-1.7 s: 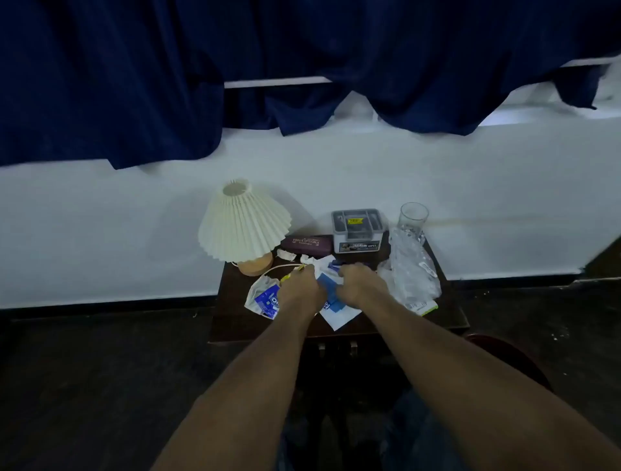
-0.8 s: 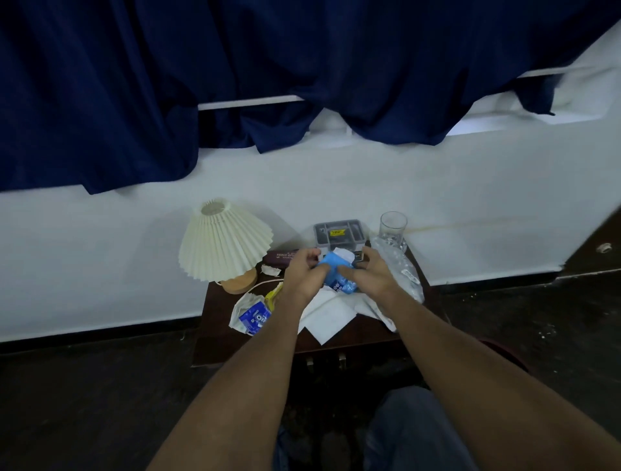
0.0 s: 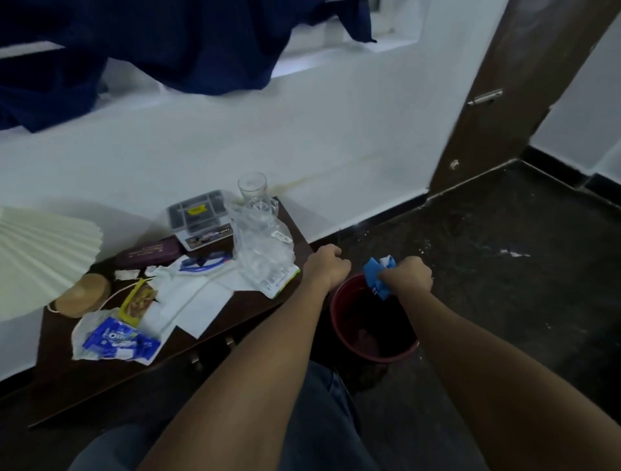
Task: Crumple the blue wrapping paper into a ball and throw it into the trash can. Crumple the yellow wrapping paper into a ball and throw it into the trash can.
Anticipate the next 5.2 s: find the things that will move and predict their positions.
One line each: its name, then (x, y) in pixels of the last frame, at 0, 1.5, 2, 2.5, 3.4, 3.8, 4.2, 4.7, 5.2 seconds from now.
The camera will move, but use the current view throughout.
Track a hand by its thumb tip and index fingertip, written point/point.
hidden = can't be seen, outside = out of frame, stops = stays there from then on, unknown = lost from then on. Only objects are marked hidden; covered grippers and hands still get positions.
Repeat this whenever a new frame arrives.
light blue wrapper: (378, 275) hidden hidden hidden (368, 329) stops
dark blue Oreo wrapper: (120, 341) (116, 344) (100, 335) (163, 269) (384, 286) (356, 341) stops
yellow snack wrapper: (138, 301) (138, 301) (138, 301) (138, 301) (138, 301) (138, 301) (138, 301) (140, 293) (137, 274)
left hand: (348, 263)/(340, 252) (100, 349)/(87, 352) (89, 328)/(78, 338) (146, 251)/(176, 255) (354, 264)/(341, 259) (335, 258)/(330, 254) (226, 262)/(229, 260) (122, 308)/(109, 302) (121, 290)/(129, 294)
right hand: (381, 275)/(397, 274) (125, 332)/(139, 323) (121, 319)/(127, 323) (214, 252)/(176, 245) (394, 282)/(401, 281) (395, 286)/(400, 294) (259, 243)/(264, 252) (148, 301)/(145, 314) (133, 285)/(152, 297)

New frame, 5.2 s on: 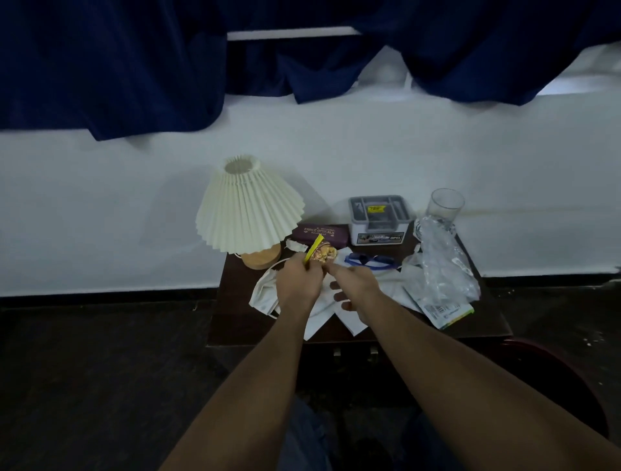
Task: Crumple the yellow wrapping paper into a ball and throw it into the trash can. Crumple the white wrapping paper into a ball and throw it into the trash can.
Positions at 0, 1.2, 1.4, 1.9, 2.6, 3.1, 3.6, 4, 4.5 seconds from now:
yellow snack wrapper: (321, 252) (580, 378) (565, 391) (534, 435) stops
torn white paper piece: (328, 265) (328, 265) (328, 265) (328, 265) (328, 265) (318, 265) (309, 262) (337, 243) (521, 274)
tiny white paper scrap: (318, 251) (318, 251) (318, 251) (318, 251) (318, 251) (318, 251) (319, 250) (355, 238) (537, 277)
left hand: (313, 262)/(316, 268) (547, 325)/(530, 314) (543, 323)/(532, 327) (499, 299)/(494, 308) (304, 279)/(303, 272) (311, 269)/(304, 265) (303, 265)/(298, 260) (331, 242)/(330, 243) (519, 277)/(515, 276)
right hand: (325, 262)/(330, 278) (616, 384)/(610, 392) (596, 394)/(602, 412) (582, 343)/(570, 352) (344, 277)/(337, 281) (326, 247)/(326, 248) (321, 250)/(322, 249) (358, 236)/(358, 239) (555, 282)/(548, 287)

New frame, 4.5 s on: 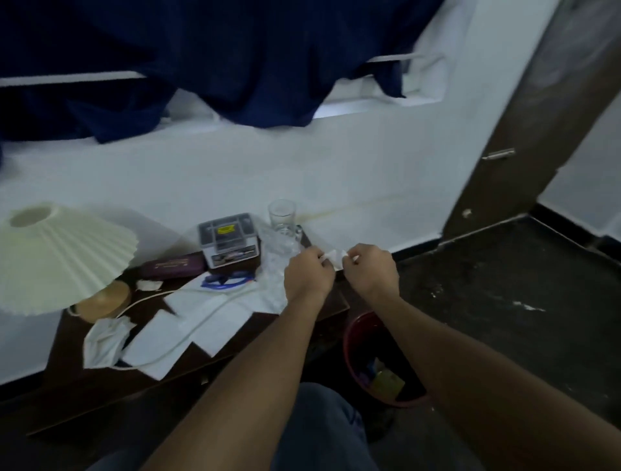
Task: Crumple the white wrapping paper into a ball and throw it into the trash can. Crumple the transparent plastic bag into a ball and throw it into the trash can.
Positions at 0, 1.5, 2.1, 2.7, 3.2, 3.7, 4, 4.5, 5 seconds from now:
small white paper scrap: (148, 285) (148, 285) (146, 284) (160, 277) (295, 256) (395, 339) (395, 339) hidden hidden
crumpled white wrapping paper: (107, 341) (107, 341) (107, 341) (107, 341) (107, 341) (107, 341) (107, 341) (113, 325) (136, 326)
left hand: (324, 260)/(325, 260) (148, 296)/(150, 292) (141, 308)/(147, 311) (147, 290)/(150, 289) (285, 262)/(289, 256) (335, 272)/(335, 270) (277, 277)/(279, 274) (85, 337)/(67, 340) (122, 345)/(93, 340)
right hand: (347, 257)/(347, 262) (178, 279)/(174, 286) (149, 280)/(155, 281) (163, 284)/(165, 289) (297, 265)/(301, 268) (408, 307)/(409, 314) (359, 281)/(358, 285) (153, 305)/(154, 309) (130, 327)/(133, 328)

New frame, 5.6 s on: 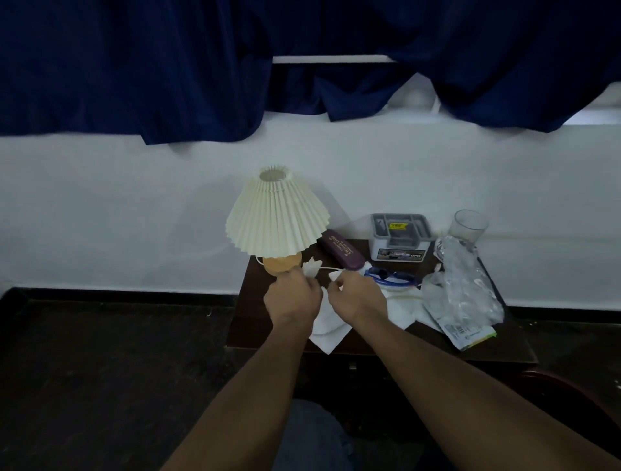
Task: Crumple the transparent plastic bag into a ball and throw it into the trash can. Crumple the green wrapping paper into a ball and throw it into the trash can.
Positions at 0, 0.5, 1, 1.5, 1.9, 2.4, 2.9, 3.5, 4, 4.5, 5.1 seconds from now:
crumpled white wrapping paper: (311, 269) (435, 263) (569, 354) (513, 436) (513, 436) (513, 436) (513, 436) (513, 436) (513, 436) (513, 436) hidden
transparent plastic bag: (463, 286) (463, 286) (463, 286) (463, 286) (473, 283) (481, 285) (565, 255) outside outside outside outside
green and white snack wrapper: (469, 332) (469, 332) (469, 332) (469, 332) (469, 332) (469, 332) (469, 332) (469, 332) (469, 332) (469, 332) (469, 305)
left hand: (308, 276)/(300, 282) (448, 271)/(438, 286) (542, 316)/(535, 316) (484, 297)/(480, 300) (467, 284)/(438, 279) (449, 294)/(453, 290) (539, 248)/(513, 267) (567, 262)/(553, 273) (615, 337)/(573, 328) (538, 321)/(504, 303) (445, 304)/(438, 294)
right hand: (334, 280)/(336, 288) (464, 276)/(465, 288) outside (592, 352)/(593, 360) (496, 293)/(507, 309) (478, 288)/(494, 302) (552, 269)/(543, 274) (551, 317)/(570, 308) (603, 358)/(601, 352) (591, 415)/outside (444, 346)/(458, 321)

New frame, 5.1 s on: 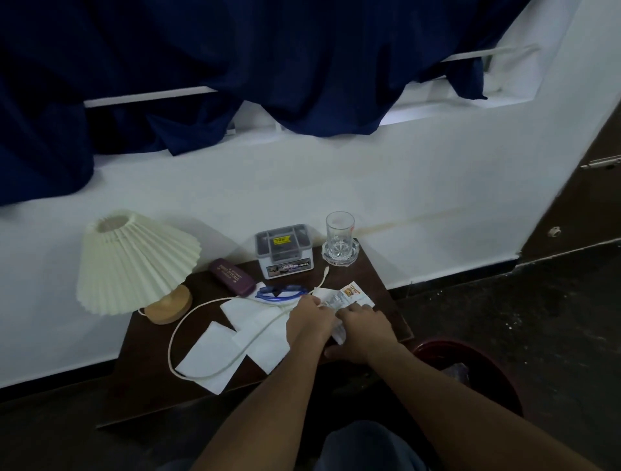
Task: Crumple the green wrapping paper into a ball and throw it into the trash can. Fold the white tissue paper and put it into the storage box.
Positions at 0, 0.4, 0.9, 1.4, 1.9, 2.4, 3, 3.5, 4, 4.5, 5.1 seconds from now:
green and white snack wrapper: (346, 302) (343, 311) (369, 293) (365, 293) (381, 286) (377, 293) (414, 310) (486, 391) (426, 399) stops
left hand: (321, 309)/(317, 299) (321, 314)/(318, 303) (351, 287)/(351, 277) (359, 264)/(355, 267) (355, 276)/(350, 265) (343, 277)/(357, 279) (384, 292)/(381, 288) (371, 295)/(364, 300) (301, 309)/(298, 300) (228, 328)/(232, 314) (252, 322)/(254, 313)
right hand: (326, 350)/(340, 320) (353, 351)/(349, 335) (374, 272)/(379, 255) (380, 287)/(370, 282) (377, 291)/(375, 282) (411, 292)/(383, 288) (434, 329)/(435, 325) (481, 379)/(505, 403) (413, 320)/(409, 320) (271, 312)/(271, 315) (313, 321)/(319, 312)

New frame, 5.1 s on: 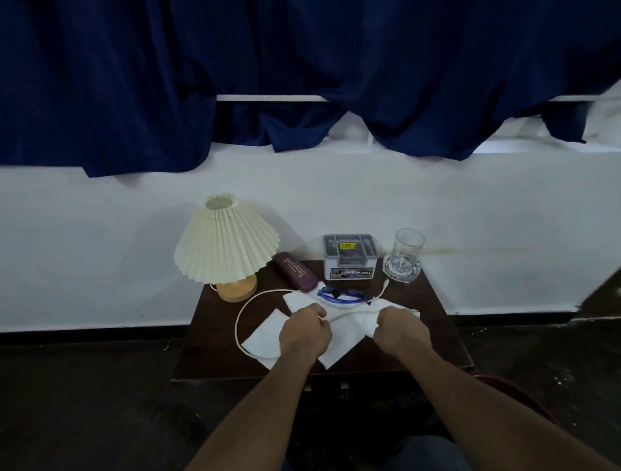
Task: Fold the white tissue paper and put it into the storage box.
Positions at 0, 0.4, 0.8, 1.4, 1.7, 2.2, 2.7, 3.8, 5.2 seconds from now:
white tissue paper: (376, 315) (376, 315) (391, 314) (401, 284) (364, 279) (364, 264) (370, 276) (352, 256) (329, 234)
left hand: (323, 317)/(323, 309) (331, 302)/(333, 304) (339, 302)/(340, 303) (340, 296)/(339, 297) (347, 262)/(343, 260) (346, 265)/(349, 258) (331, 277)/(349, 274) (339, 256)/(335, 254) (320, 246)/(320, 243)
right hand: (380, 328)/(383, 321) (389, 310)/(392, 309) (389, 315)/(423, 311) (395, 296)/(400, 298) (367, 279)/(362, 270) (375, 263)/(368, 258) (393, 275)/(374, 270) (361, 256)/(367, 245) (332, 223)/(339, 232)

